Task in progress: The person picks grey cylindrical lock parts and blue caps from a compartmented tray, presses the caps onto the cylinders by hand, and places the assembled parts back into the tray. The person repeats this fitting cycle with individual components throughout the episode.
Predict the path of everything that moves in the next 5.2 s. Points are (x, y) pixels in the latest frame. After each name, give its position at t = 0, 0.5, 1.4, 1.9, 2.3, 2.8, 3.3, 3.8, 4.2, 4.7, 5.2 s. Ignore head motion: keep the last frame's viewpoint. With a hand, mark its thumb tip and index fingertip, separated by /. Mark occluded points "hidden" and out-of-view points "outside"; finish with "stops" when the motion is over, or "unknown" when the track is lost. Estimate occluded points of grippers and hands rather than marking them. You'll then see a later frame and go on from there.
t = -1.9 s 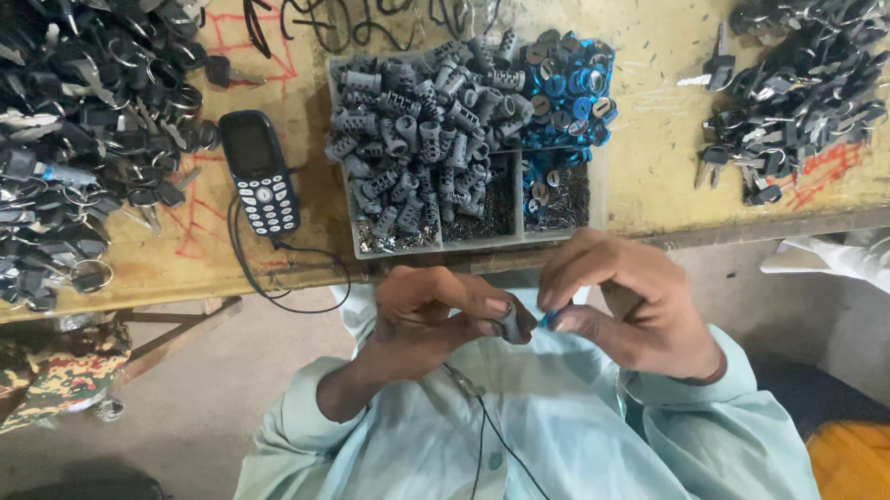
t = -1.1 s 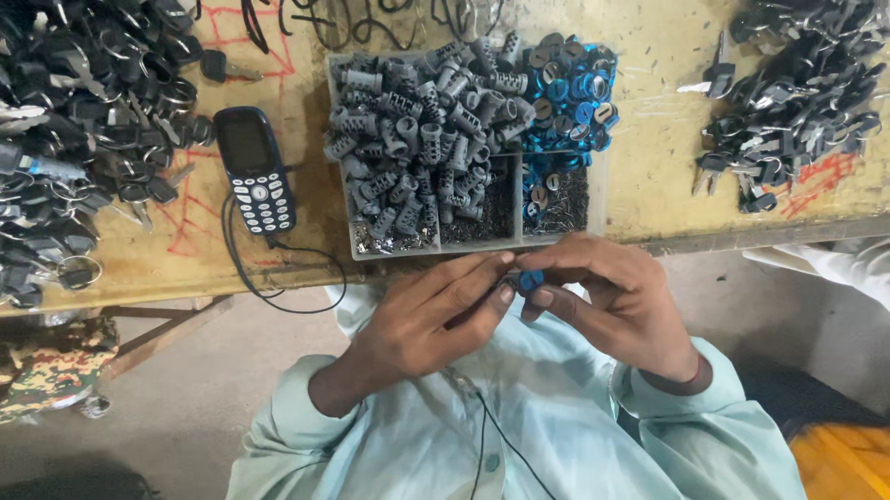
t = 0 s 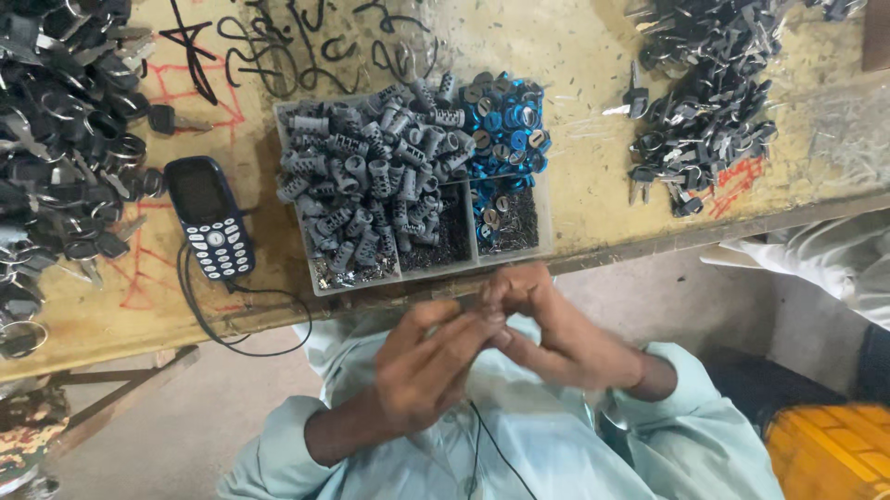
grey lock cylinder: hidden hidden hidden hidden (653, 156) (584, 157) stops
blue lock cap: (477, 303) (477, 295) (487, 290) (522, 249) (551, 215) (590, 170) stops
pair of black-headed keys on a ring: hidden hidden (565, 261) (504, 287) (657, 180) (604, 191) stops
left hand: (480, 335)/(487, 310) (466, 301)/(468, 282) (461, 303)/(474, 270) (450, 324)/(465, 296) (432, 292)/(422, 263) (347, 309)/(356, 269) (353, 284)/(345, 275) (341, 292)/(335, 270) (431, 290)/(432, 274) (450, 298)/(455, 278) (451, 304)/(453, 281)
right hand: (496, 332)/(493, 294) (643, 130)/(645, 111) (580, 240)/(595, 223) (523, 310)/(492, 291) (612, 201)/(620, 149) (461, 255)/(466, 245) (458, 252)/(463, 239) (465, 243)/(459, 233) (484, 270)/(481, 264) (492, 287)/(489, 285) (481, 297)/(481, 284)

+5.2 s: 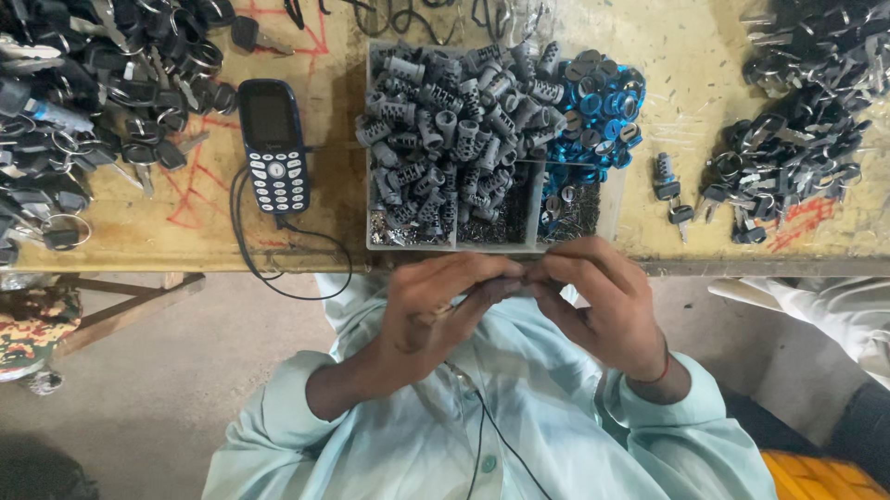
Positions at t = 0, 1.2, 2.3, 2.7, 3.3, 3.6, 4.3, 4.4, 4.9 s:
left hand: (509, 287)/(517, 263) (516, 269)/(524, 260) (492, 298)/(500, 290) (490, 305)/(495, 300) (506, 295)/(504, 291) (505, 291)/(499, 289) (512, 286)/(501, 285) (513, 277)/(508, 263) (515, 306)/(516, 286)
right hand: (533, 285)/(538, 272) (531, 276)/(540, 272) (512, 300)/(509, 293) (526, 228)/(529, 205) (521, 286)/(524, 261) (533, 281)/(519, 264) (546, 284)/(528, 269) (538, 274)/(530, 256) (555, 221)/(564, 208)

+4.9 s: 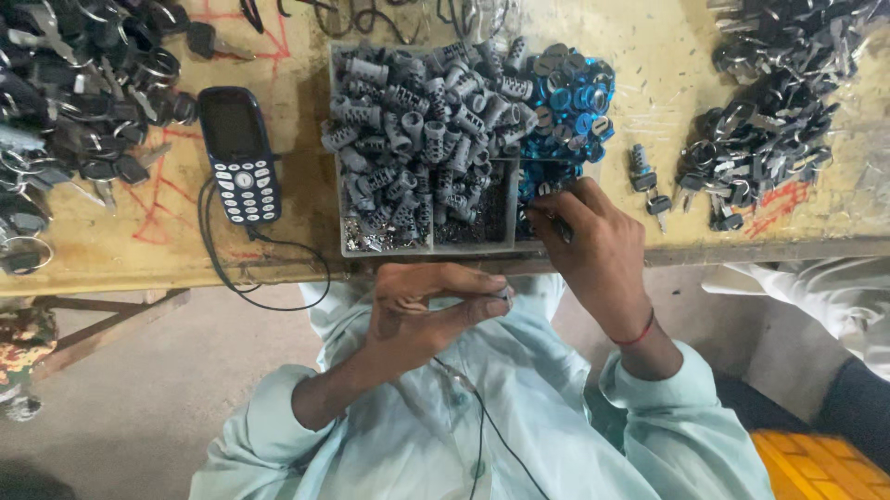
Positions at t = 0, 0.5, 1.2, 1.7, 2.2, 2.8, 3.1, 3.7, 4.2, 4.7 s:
grey lock cylinder: (506, 294) (505, 292) (505, 309) (515, 331) (516, 423) (506, 326) (505, 343) (511, 306) hidden hidden
blue lock cap: hidden (561, 248) (517, 308) (556, 323) (538, 222) (518, 324) (563, 257) (522, 303) (523, 298) (524, 293)
left hand: (496, 308)/(495, 287) (499, 306)/(498, 281) (500, 321)/(500, 309) (506, 341)/(505, 318) (484, 402)/(499, 399) (501, 347)/(503, 344) (470, 380)/(508, 352) (496, 328)/(497, 322) (505, 328)/(523, 299) (518, 293)/(525, 272)
right hand: (534, 217)/(542, 205) (562, 246)/(566, 228) (540, 319)/(541, 308) (574, 320)/(577, 311) (541, 238)/(545, 226) (522, 303)/(532, 289) (569, 264)/(561, 244) (537, 306)/(522, 292) (522, 322)/(515, 266) (666, 219)/(681, 198)

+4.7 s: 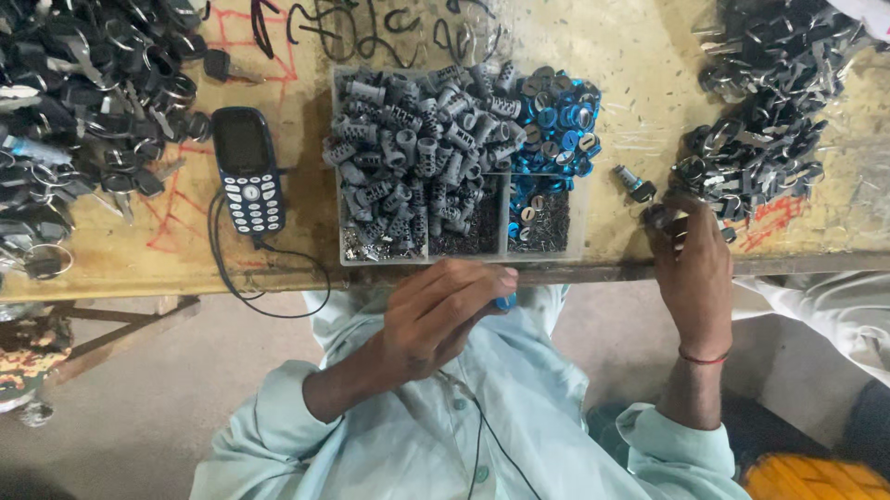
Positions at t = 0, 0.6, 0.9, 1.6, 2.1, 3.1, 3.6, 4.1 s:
grey lock cylinder: (626, 175) (488, 240) (474, 241) hidden hidden hidden hidden hidden
blue lock cap: (636, 185) (511, 250) (489, 250) hidden hidden hidden hidden hidden
pair of black-headed keys on a ring: (655, 207) (552, 270) (511, 276) (515, 267) (520, 253) (558, 271) (567, 268) (594, 261)
grey lock cylinder: hidden hidden hidden hidden hidden (580, 313) (588, 315) (618, 313)
blue lock cap: (505, 300) (508, 298) (500, 297) (506, 282) (511, 271) (579, 293) (586, 294) (618, 293)
left hand: (501, 301)/(503, 280) (489, 305)/(502, 277) (487, 308)/(491, 276) (504, 310)/(492, 276) (506, 296)/(489, 268) (253, 239)/(246, 187) stops
right hand: (655, 232)/(669, 212) (551, 293)/(611, 275) (510, 308)/(545, 275) (512, 299)/(524, 279) (513, 288)/(543, 263) (572, 343)/(578, 237) (576, 348)/(590, 241) (601, 331)/(625, 233)

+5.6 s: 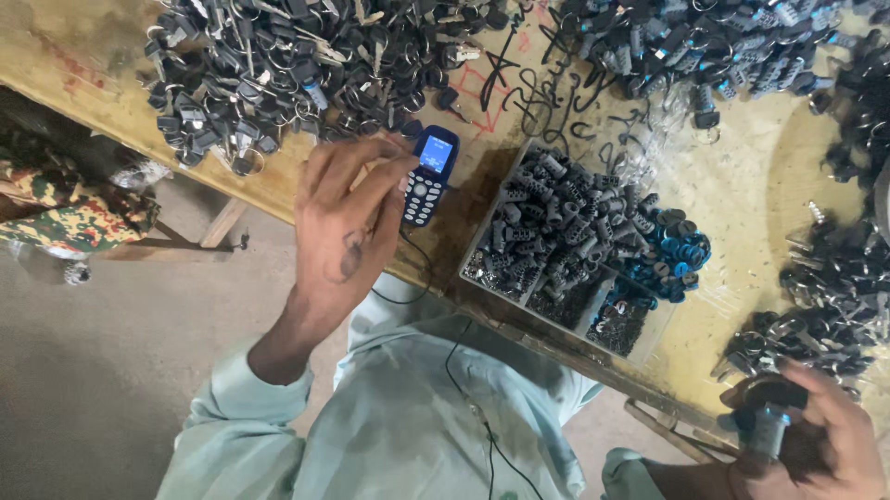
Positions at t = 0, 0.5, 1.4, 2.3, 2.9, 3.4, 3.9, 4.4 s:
left hand: (395, 186)/(410, 165) (484, 329)/(510, 301) (450, 303)/(485, 286) (527, 320)/(534, 309) (535, 326)/(542, 314) (538, 333)/(544, 321) (558, 341)/(575, 324) (572, 355)/(577, 354)
right hand: (741, 441)/(798, 379) (802, 370)/outside (578, 335)/(578, 316) (565, 326)/(576, 315) (571, 322)/(579, 315) (580, 323)/(584, 314) (576, 343)/(582, 334) (575, 359)/(594, 325)

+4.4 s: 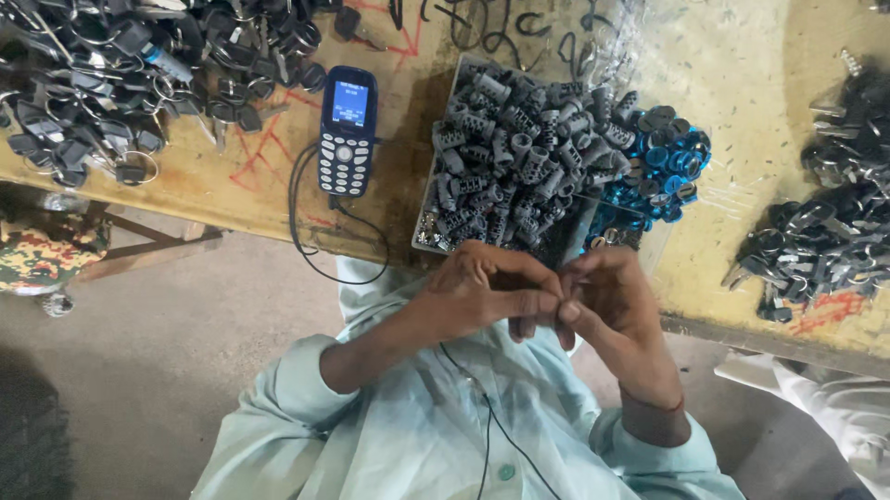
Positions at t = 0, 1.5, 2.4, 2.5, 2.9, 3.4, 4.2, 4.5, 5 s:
grey lock cylinder: hidden hidden hidden hidden hidden (548, 274) (557, 306) (550, 304) hidden
left hand: (551, 307)/(559, 303) (551, 319)/(553, 310) (524, 324)/(526, 323) (530, 328)/(531, 327) (537, 332)/(541, 327) (524, 326)/(527, 317) (545, 318)/(535, 316) (544, 307)/(537, 302) (533, 330)/(545, 316)
right hand: (559, 307)/(576, 263) (579, 321)/(574, 312) (567, 244)/(571, 226) (575, 231)/(572, 215) (578, 232)/(579, 210) (558, 290)/(573, 273) (569, 305)/(564, 294) (577, 313)/(564, 297) (618, 256)/(626, 247)

